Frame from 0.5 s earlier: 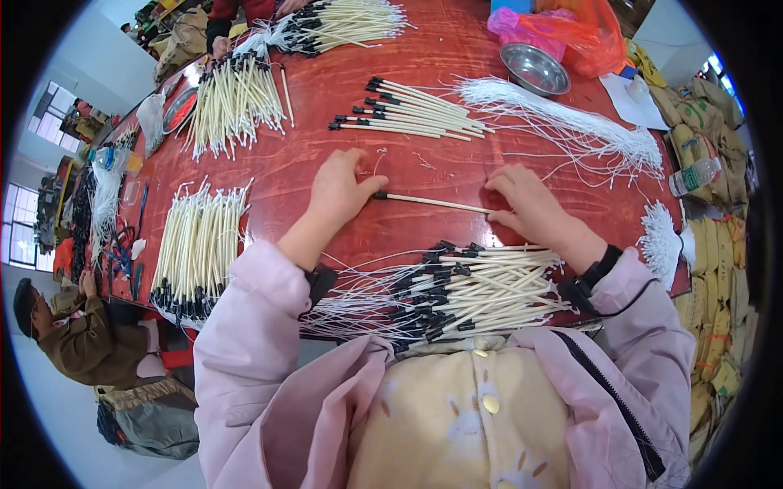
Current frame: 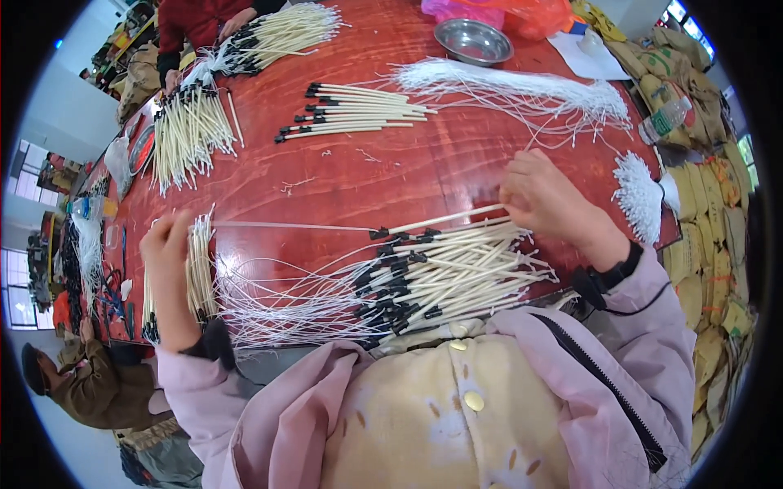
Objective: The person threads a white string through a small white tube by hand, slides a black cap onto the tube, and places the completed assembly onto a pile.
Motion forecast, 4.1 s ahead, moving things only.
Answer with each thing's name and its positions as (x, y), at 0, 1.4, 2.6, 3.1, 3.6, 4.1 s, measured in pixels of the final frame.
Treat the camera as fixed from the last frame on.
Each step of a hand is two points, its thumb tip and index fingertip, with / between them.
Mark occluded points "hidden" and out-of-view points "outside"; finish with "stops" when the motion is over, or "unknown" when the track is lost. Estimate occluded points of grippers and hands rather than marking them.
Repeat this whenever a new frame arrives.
white string: hidden (449, 171) (436, 179) (425, 180) stops
white tube with black cap: hidden hidden (349, 134) (261, 229) (273, 239) (278, 234)
left hand: (187, 216)/(192, 223) (358, 221)/(358, 214) (400, 122)/(400, 118) (303, 202)/(301, 197) (310, 218)/(309, 213) (317, 214)/(315, 210)
right hand: (511, 204)/(515, 201) (497, 184)/(490, 140) (490, 204)/(492, 158) (489, 204)/(492, 157) (489, 211)/(492, 161) (487, 213)/(493, 161)

